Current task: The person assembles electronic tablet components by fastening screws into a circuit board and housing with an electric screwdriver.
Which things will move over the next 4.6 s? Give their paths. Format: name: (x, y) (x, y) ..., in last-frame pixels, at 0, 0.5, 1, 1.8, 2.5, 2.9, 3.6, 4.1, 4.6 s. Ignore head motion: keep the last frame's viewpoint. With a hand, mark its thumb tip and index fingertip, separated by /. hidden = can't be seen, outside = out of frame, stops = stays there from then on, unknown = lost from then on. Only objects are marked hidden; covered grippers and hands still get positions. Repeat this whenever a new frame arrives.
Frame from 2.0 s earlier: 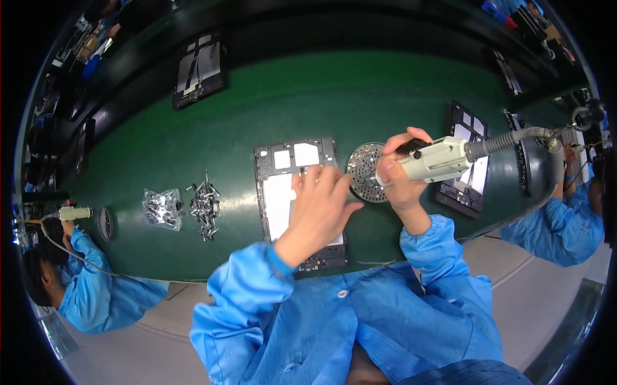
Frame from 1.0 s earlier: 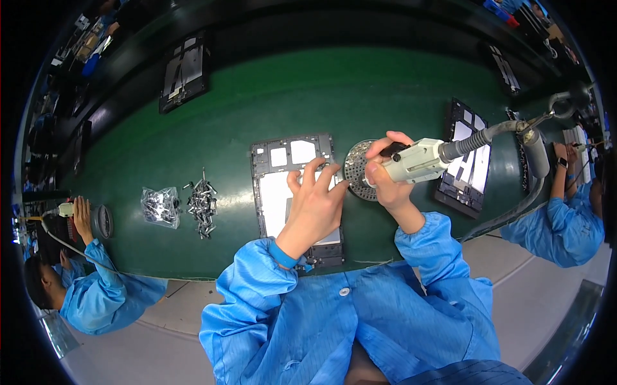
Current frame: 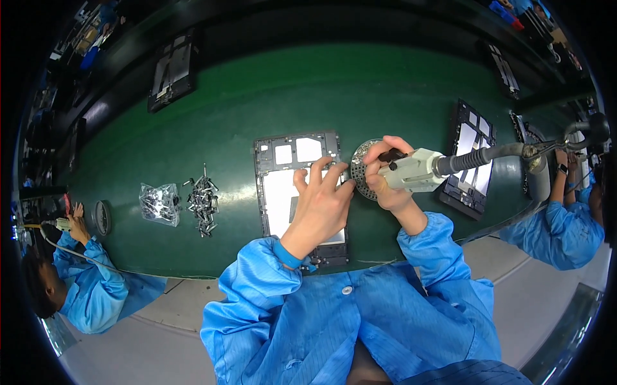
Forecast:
white corded electric screwdriver: (415, 171) (416, 165) (429, 162) (431, 171) (433, 172) (433, 169) (431, 176) (427, 168) (418, 155)
black tablet housing with silver panels: (301, 198) (301, 198) (302, 200) (303, 219) stops
left hand: (346, 197)/(351, 186) (330, 189)/(336, 175) (261, 157)/(257, 141) (337, 204)/(338, 197) (338, 204)/(336, 200) (339, 205)/(338, 202) (337, 220)/(331, 197) (212, 196)/(213, 192) (261, 156)/(261, 152)
right hand: (365, 178)/(383, 139) (366, 172)/(388, 130) (379, 164)/(401, 124) (376, 179)/(397, 120) (377, 180)/(399, 121) (379, 182)/(400, 121) (378, 202)/(393, 128) (375, 184)/(393, 121) (365, 172)/(382, 111)

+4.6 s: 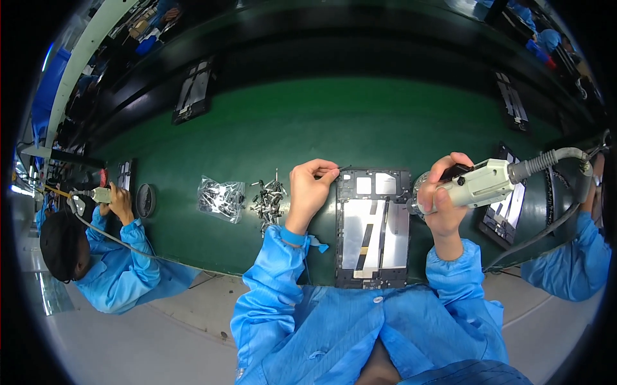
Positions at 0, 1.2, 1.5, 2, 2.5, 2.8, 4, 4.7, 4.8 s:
white corded electric screwdriver: (477, 185) (413, 160) (390, 157) (385, 158) (380, 164) (377, 167) (494, 152) (584, 203) (586, 204)
black tablet housing with silver panels: (374, 227) (374, 227) (374, 227) (374, 227) (374, 227) (374, 227) (378, 236) (402, 62) (416, 62)
small black and silver flex component: (341, 168) (348, 180) (349, 183) (349, 182) (349, 184) hidden hidden hidden hidden
left hand: (334, 172)/(334, 168) (340, 182)/(340, 179) (342, 184)/(342, 181) (344, 184)/(343, 181) (344, 184)/(343, 181) (342, 183)/(342, 180) (337, 280)/(332, 265) (349, 87)/(338, 85) (417, 96)/(400, 93)
right hand: (440, 194)/(454, 149) (367, 167)/(384, 129) (346, 164)/(361, 130) (343, 163)/(357, 132) (336, 170)/(348, 137) (332, 172)/(341, 143) (454, 135)/(476, 99) (576, 179)/(586, 169) (578, 178)/(588, 169)

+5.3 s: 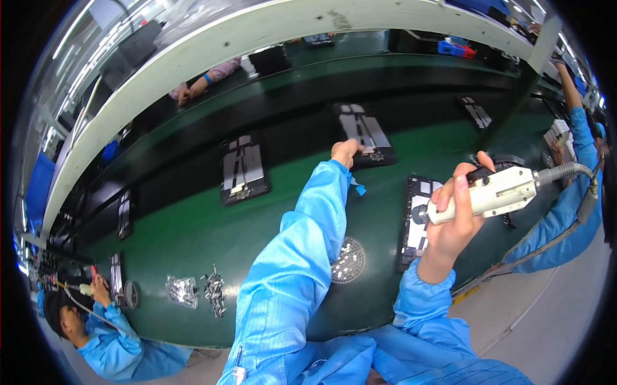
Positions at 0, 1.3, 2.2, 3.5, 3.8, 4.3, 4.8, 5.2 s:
white corded electric screwdriver: (494, 194) (379, 235) (372, 235) (376, 237) (376, 238) (374, 243) (374, 241) (372, 236)
black tablet housing with silver panels: (364, 134) (290, 290) stops
left hand: (363, 145)/(358, 147) (299, 345)/(261, 308) (279, 356)/(277, 352) (264, 322)/(264, 321) stops
right hand: (461, 180)/(479, 153) (348, 242)/(359, 215) (343, 246)/(345, 222) (345, 247)/(351, 218) (345, 250)/(349, 222) (343, 253)/(347, 226) (343, 256)/(351, 224) (343, 253)/(352, 214)

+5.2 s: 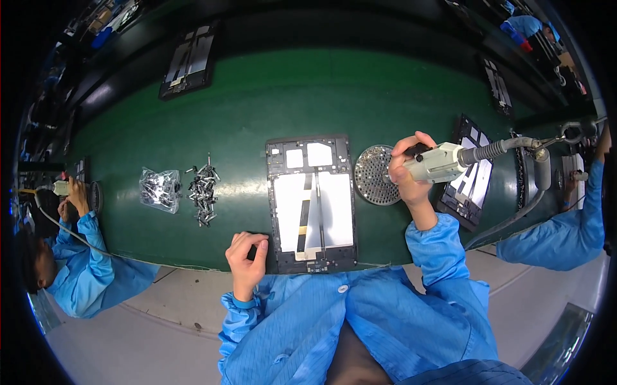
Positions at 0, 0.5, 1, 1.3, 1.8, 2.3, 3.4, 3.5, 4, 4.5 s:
white corded electric screwdriver: (436, 164) (440, 163) (460, 171) (459, 170) (451, 168) (409, 144) (306, 124) (304, 125) (303, 127) (295, 128)
small black and silver flex component: hidden hidden (216, 219) (219, 225) (279, 143) (280, 146) (280, 158) stops
left hand: (265, 240)/(264, 239) (263, 241)/(262, 240) (210, 226)/(207, 223) (212, 228)/(210, 223) (270, 145)/(269, 140) (275, 151)/(273, 145) (278, 158)/(276, 156) stops
right hand: (395, 171)/(418, 129) (400, 168)/(420, 128) (424, 172)/(442, 131) (422, 172)/(442, 131) (405, 169)/(427, 125) (352, 150)/(373, 105) (262, 134)/(274, 97) (262, 135)/(273, 98) (261, 137)/(270, 102) (253, 139)/(259, 108)

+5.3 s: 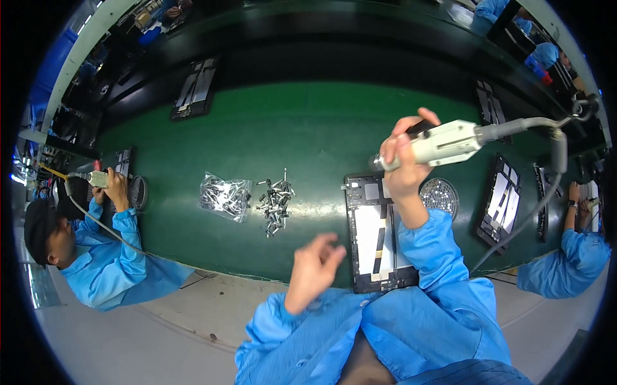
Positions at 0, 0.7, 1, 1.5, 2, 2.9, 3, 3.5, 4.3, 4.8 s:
white corded electric screwdriver: (440, 145) (553, 180) (580, 216) (578, 206) (579, 204) (483, 195) (480, 196) (474, 196) (470, 193) (471, 200)
black tablet housing with silver panels: (382, 233) (387, 144) (372, 82) (350, 78) stops
black tablet housing with silver panels: (492, 108) (492, 108) (492, 108) (489, 104) (478, 101) (394, 233) (394, 230) (394, 224) (390, 223) (387, 223)
left hand: (342, 250)/(334, 236) (358, 170)/(356, 165) (354, 93)/(345, 96) (475, 120)/(452, 107) (458, 99)/(452, 95) (351, 257)/(332, 221) (345, 252)/(334, 222) (341, 240)/(335, 227) (344, 243)/(338, 231) (345, 243)/(339, 230)
right hand: (397, 137)/(419, 108) (535, 163)/(551, 136) (571, 191)/(583, 181) (569, 182)/(577, 174) (568, 180)/(580, 170) (454, 193)/(471, 169) (449, 197)/(465, 171) (440, 196)/(455, 171) (435, 195)/(445, 172) (434, 199)/(449, 175)

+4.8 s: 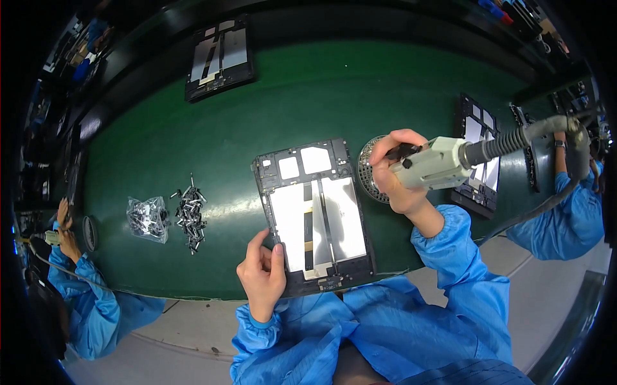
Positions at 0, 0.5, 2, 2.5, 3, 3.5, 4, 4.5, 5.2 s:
white corded electric screwdriver: (432, 165) (426, 162) (476, 132) (479, 108) (489, 106) (495, 121) (494, 123) (489, 122) (473, 119)
small black and silver flex component: hidden hidden hidden (225, 180) (254, 154) (264, 169) (253, 176) (258, 149) (269, 154)
left hand: (277, 246)/(267, 231) (278, 245)/(267, 232) (193, 190)/(193, 183) (217, 175)/(218, 172) (244, 161)/(247, 153) (253, 174)/(262, 167) (246, 181)/(251, 176) (249, 157)/(248, 151) (261, 160)/(260, 153)
right hand: (373, 173)/(389, 132) (368, 177)/(390, 127) (402, 122)/(421, 49) (406, 100)/(423, 39) (416, 99)/(430, 39) (414, 108)/(435, 46) (412, 113)/(433, 50) (405, 113)/(427, 49) (382, 117)/(402, 55)

